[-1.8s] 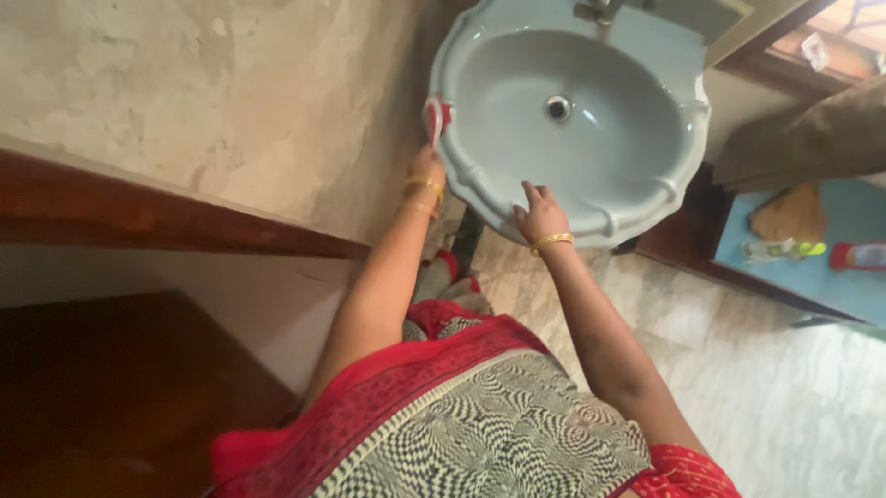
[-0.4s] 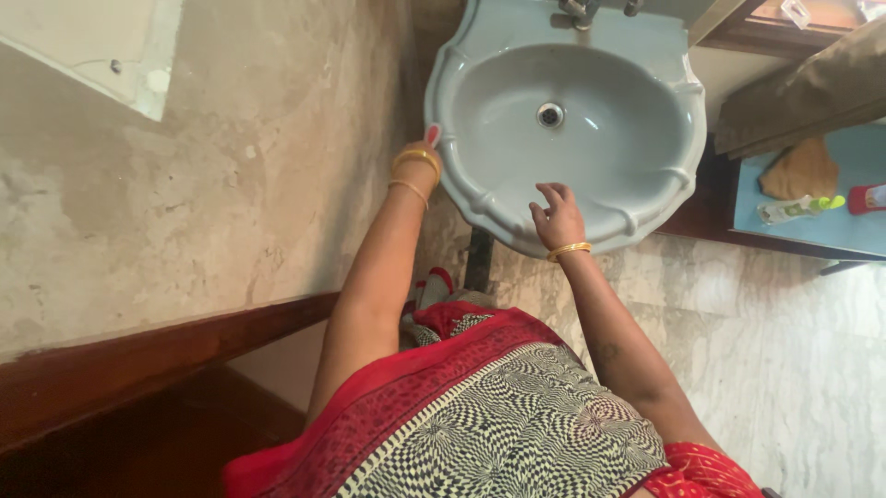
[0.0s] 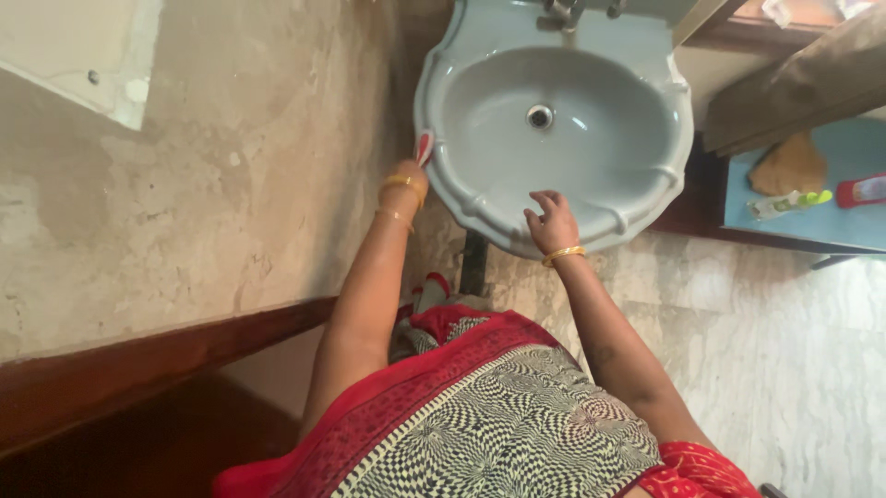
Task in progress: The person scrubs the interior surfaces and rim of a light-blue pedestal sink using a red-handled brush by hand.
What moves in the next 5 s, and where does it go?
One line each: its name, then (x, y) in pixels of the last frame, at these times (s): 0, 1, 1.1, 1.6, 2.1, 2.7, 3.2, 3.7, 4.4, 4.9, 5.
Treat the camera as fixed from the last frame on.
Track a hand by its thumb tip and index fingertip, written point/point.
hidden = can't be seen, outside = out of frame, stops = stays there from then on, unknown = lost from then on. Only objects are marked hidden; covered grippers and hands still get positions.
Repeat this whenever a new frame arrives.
red and white scrub brush: (422, 152) (440, 186) (445, 192) (425, 157) (450, 110) (429, 71) (459, 19) (461, 24) (427, 138) (450, 64) (451, 66)
left hand: (415, 170)/(414, 176) (441, 218)/(438, 213) (444, 220)/(440, 214) (427, 182)/(424, 184) (446, 130)/(445, 131) (422, 85)/(415, 88) (445, 27)/(445, 29) (448, 37)/(449, 41) (420, 158)/(419, 158) (441, 81)/(440, 86) (441, 82)/(439, 87)
right hand: (527, 213)/(531, 196) (521, 218)/(524, 203) (519, 219)/(522, 203) (523, 219)/(527, 204) (523, 215)/(526, 202) (555, 206)/(560, 195) (546, 195)/(548, 187) (555, 186)/(556, 179) (524, 155)/(522, 146) (568, 186)/(566, 178) (575, 186)/(574, 178)

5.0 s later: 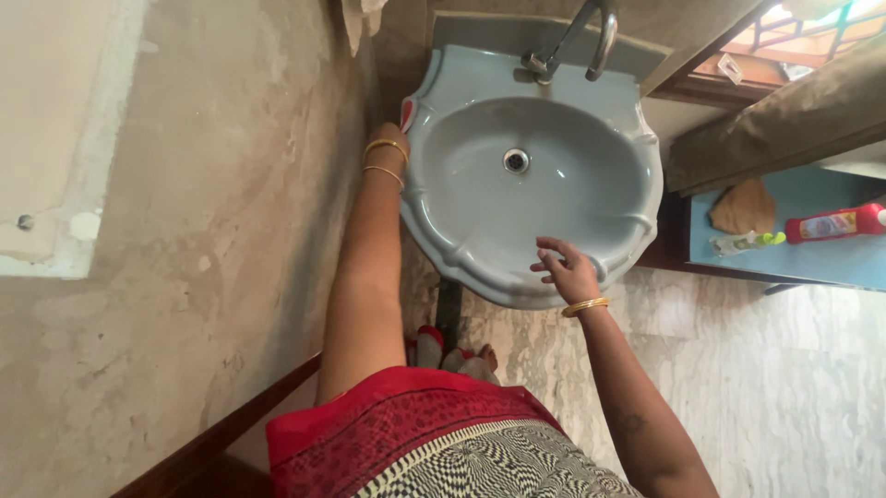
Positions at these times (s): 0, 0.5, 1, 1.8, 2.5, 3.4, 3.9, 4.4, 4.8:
red and white scrub brush: (407, 116) (402, 126) (394, 214) (396, 231) (426, 244) (424, 245) (432, 257) (418, 247) (446, 277)
left hand: (397, 134)/(396, 137) (395, 143)/(394, 148) (391, 239)/(392, 235) (392, 257)/(394, 250) (438, 254)/(446, 250) (375, 232)/(399, 234) (376, 229)/(400, 233) (372, 234)/(399, 239) (391, 240)/(412, 239)
right hand: (540, 252)/(539, 241) (504, 256)/(501, 244) (469, 273)/(465, 259) (456, 296)/(453, 283) (444, 304)/(444, 279) (441, 263)/(444, 253) (447, 281)/(452, 273) (437, 281)/(441, 268) (472, 317)/(475, 298)

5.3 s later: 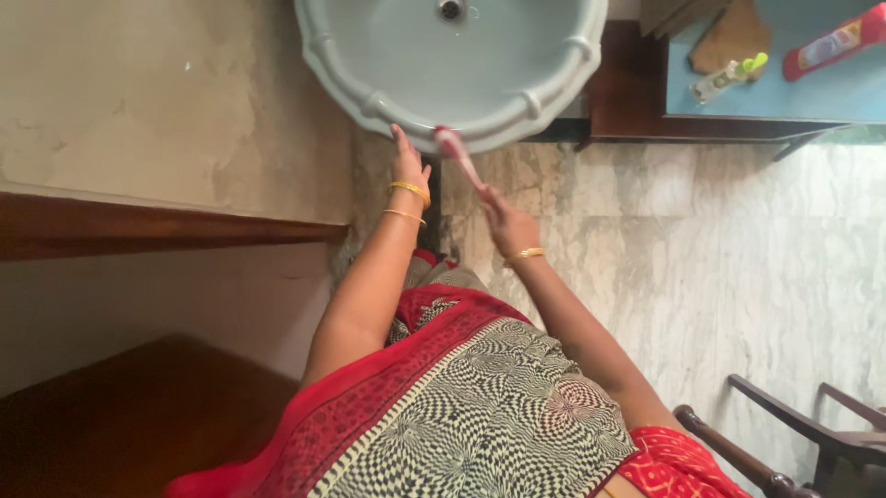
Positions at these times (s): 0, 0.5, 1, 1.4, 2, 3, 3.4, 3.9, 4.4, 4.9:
red and white scrub brush: (461, 158) (516, 137) (528, 145) (547, 134) (549, 128) (564, 145) (584, 126) (601, 71) (573, 66) (571, 72)
left hand: (391, 126)/(404, 137) (459, 118)/(433, 104) (466, 178)/(445, 130) (470, 179)/(445, 132) (471, 180)/(445, 134) (488, 172)/(461, 156) (462, 163)/(450, 160) (542, 145)/(532, 129) (521, 142)/(511, 139) (493, 171)/(480, 155)
right hand: (483, 207)/(486, 188) (530, 186)/(532, 170) (543, 190)/(546, 172) (559, 187)/(562, 170) (561, 178)/(566, 162) (568, 189)/(570, 179) (581, 169)/(590, 157) (613, 117)/(619, 96) (599, 76)/(599, 67) (598, 58)/(602, 57)

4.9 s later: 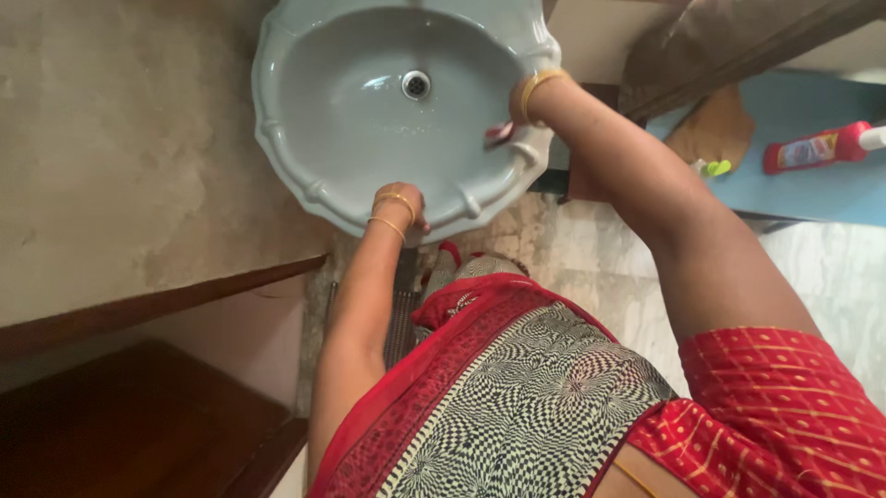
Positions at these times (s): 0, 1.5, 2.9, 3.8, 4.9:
red and white scrub brush: (503, 131) (511, 107) (518, 94) (497, 135) (500, 136)
left hand: (426, 231)/(415, 213) (395, 229)/(392, 186) (396, 226)/(387, 177) stops
right hand: (527, 120)/(534, 117) (532, 119)/(532, 108) (550, 114)/(549, 107) (491, 142)/(518, 129) (515, 146)/(520, 135)

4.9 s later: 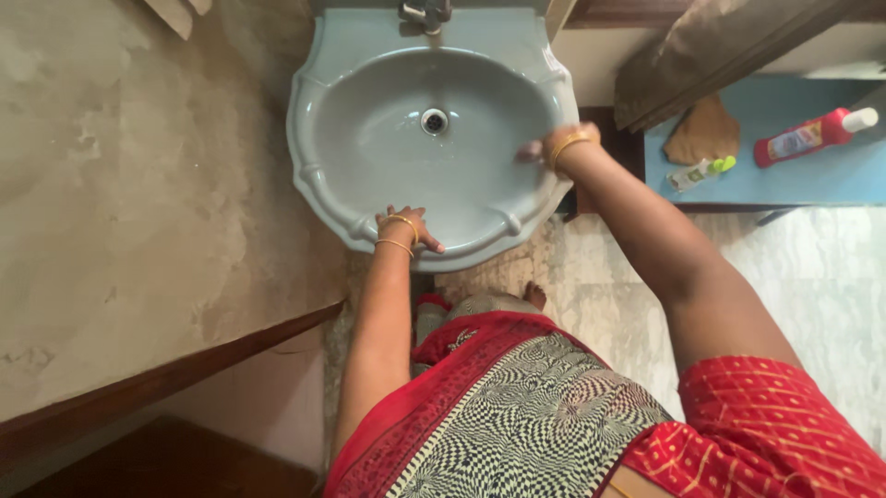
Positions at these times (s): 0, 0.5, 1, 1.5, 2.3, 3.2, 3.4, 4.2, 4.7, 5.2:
red and white scrub brush: (533, 152) (535, 115) (534, 155) (537, 159) (531, 158) (465, 213) (526, 157) (511, 158) (480, 141) (416, 175)
left hand: (440, 251)/(421, 208) (441, 251)/(422, 211) (444, 251)/(425, 210) (444, 250)/(425, 209) (446, 252)/(426, 210) (446, 251)/(425, 208) (444, 251)/(424, 208) (428, 241)/(408, 191) (382, 243)/(365, 216) (386, 242)/(365, 211)
right hand: (549, 160)/(552, 150) (552, 140)/(556, 140) (535, 152)/(568, 148) (559, 158)/(562, 152) (560, 151)/(561, 145) (488, 220)/(484, 215) (529, 159)/(555, 160) (519, 192)/(515, 161) (495, 164)/(489, 147) (435, 189)/(432, 181)

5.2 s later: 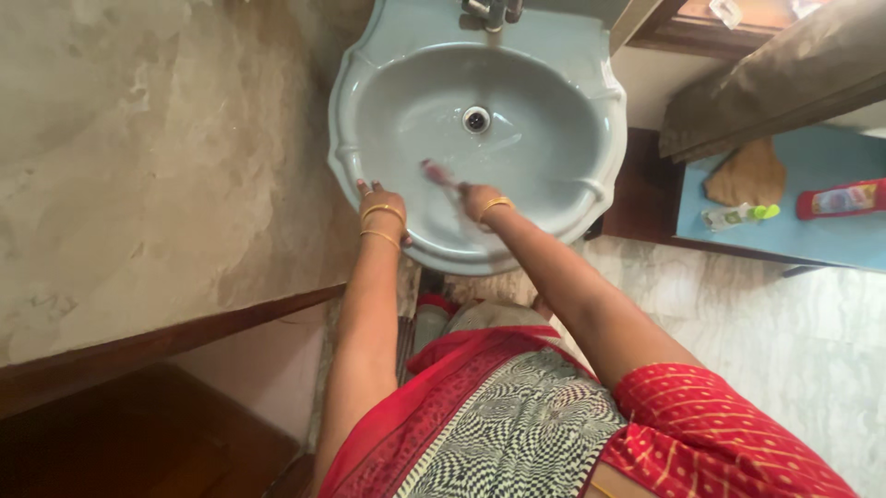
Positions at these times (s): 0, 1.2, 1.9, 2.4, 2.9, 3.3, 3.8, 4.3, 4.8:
red and white scrub brush: (444, 178) (568, 169) (491, 229) (601, 138) (541, 206) (551, 175) (549, 181) (624, 84) (545, 13)
left hand: (405, 243)/(389, 208) (408, 240)/(400, 209) (410, 243)/(399, 210) (416, 241)/(403, 208) (413, 242)/(402, 216) (411, 239)/(404, 207) (413, 239)/(405, 215) (412, 237)/(404, 214) (415, 203)/(414, 184)
right hand: (462, 196)/(459, 187) (597, 143)/(606, 139) (511, 230)/(523, 232) (608, 159)/(620, 156) (559, 199)/(570, 204) (555, 190)/(546, 172) (568, 192)/(571, 190) (627, 117)/(631, 114) (561, 43)/(563, 40)

